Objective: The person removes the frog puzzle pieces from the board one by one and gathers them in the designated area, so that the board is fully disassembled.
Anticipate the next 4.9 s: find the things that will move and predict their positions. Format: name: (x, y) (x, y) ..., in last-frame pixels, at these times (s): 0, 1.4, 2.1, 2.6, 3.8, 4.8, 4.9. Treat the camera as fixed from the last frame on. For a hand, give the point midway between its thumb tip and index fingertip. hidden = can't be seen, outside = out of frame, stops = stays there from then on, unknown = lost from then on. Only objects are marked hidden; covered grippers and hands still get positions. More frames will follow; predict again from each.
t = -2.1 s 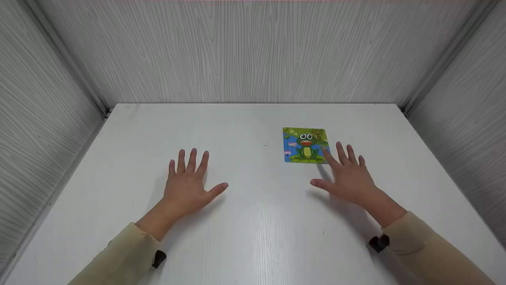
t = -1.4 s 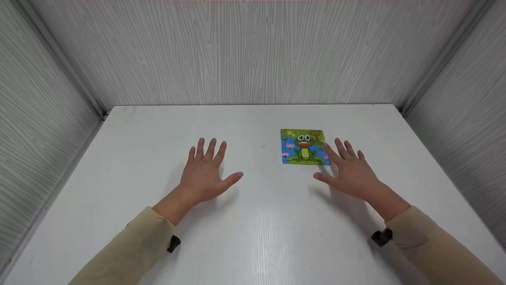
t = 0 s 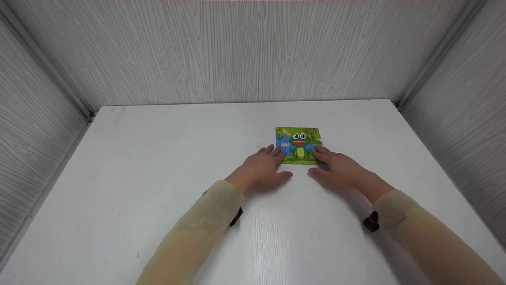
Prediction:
frog puzzle board: (300, 146) (278, 172) (275, 188) (271, 197) stops
green corner puzzle piece: (311, 135) (291, 158) (288, 172) (286, 180) stops
frog eyes puzzle piece: (299, 135) (277, 159) (274, 173) (270, 181) stops
green and blue corner puzzle piece: (285, 135) (262, 159) (258, 174) (254, 181) hidden hidden hidden
left hand: (284, 159) (261, 190) (256, 210) (253, 221) (278, 171) (282, 177) (282, 177)
right hand: (308, 156) (290, 187) (288, 206) (288, 217) (290, 208) stops

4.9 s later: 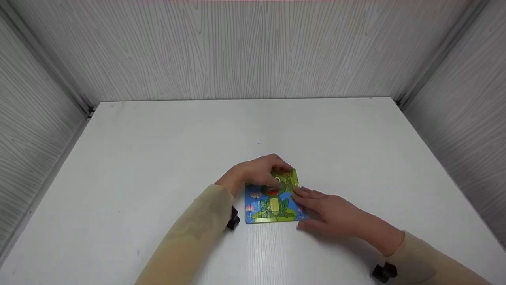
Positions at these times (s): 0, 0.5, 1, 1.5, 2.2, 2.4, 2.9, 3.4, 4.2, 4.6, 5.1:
green corner puzzle piece: (288, 179) (288, 179) (287, 179) (287, 178) (288, 178) (287, 178) (287, 178) (287, 178) (287, 178) (285, 175) (280, 164)
left hand: (284, 175) (284, 176) (283, 176) (284, 177) (283, 177) (284, 176) (283, 173) (283, 174) (283, 173) (281, 172) (274, 160)

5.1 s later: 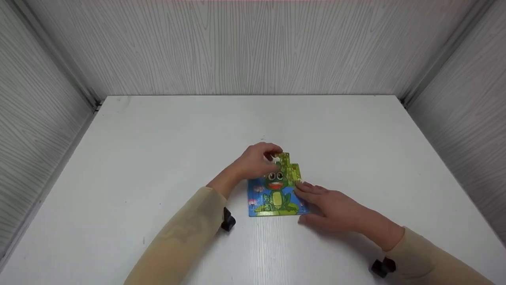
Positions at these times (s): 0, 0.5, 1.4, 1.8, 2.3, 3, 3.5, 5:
green corner puzzle piece: (283, 159) (247, 145) (236, 147) stops
left hand: (277, 156) (242, 142) (231, 142) (231, 143) (230, 140) (256, 143) (275, 160) (276, 174)

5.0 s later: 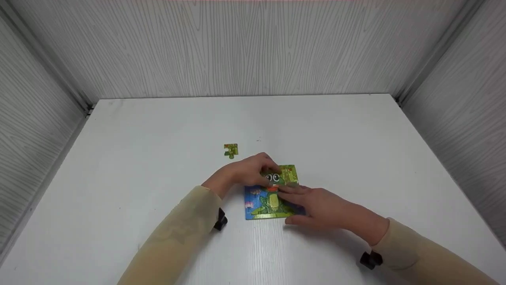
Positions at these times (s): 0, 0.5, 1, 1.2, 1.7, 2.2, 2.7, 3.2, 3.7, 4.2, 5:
frog eyes puzzle piece: (272, 177) (272, 176) (272, 176) (272, 176) (272, 176) (273, 177) (272, 176) (273, 177) (271, 176) (260, 167) (216, 146)
left hand: (273, 175) (273, 175) (274, 176) (274, 176) (273, 176) (273, 175) (272, 173) (273, 173) (266, 172) (255, 163) (210, 143)

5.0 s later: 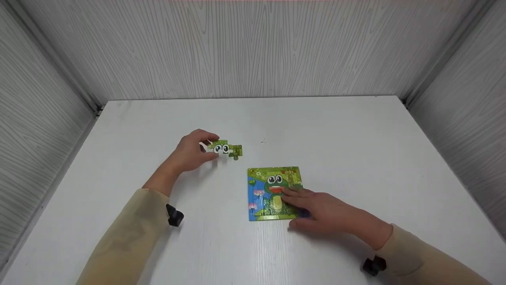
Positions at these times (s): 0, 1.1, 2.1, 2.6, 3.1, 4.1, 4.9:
left hand: (215, 144) (207, 148) (207, 148) (205, 144) (226, 142) (262, 170) (261, 177)

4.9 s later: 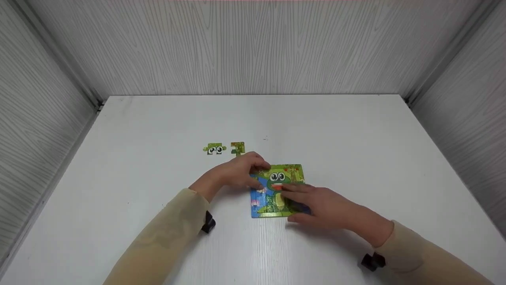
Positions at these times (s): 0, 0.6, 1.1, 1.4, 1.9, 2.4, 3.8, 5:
right hand: (280, 202) (270, 204) unknown

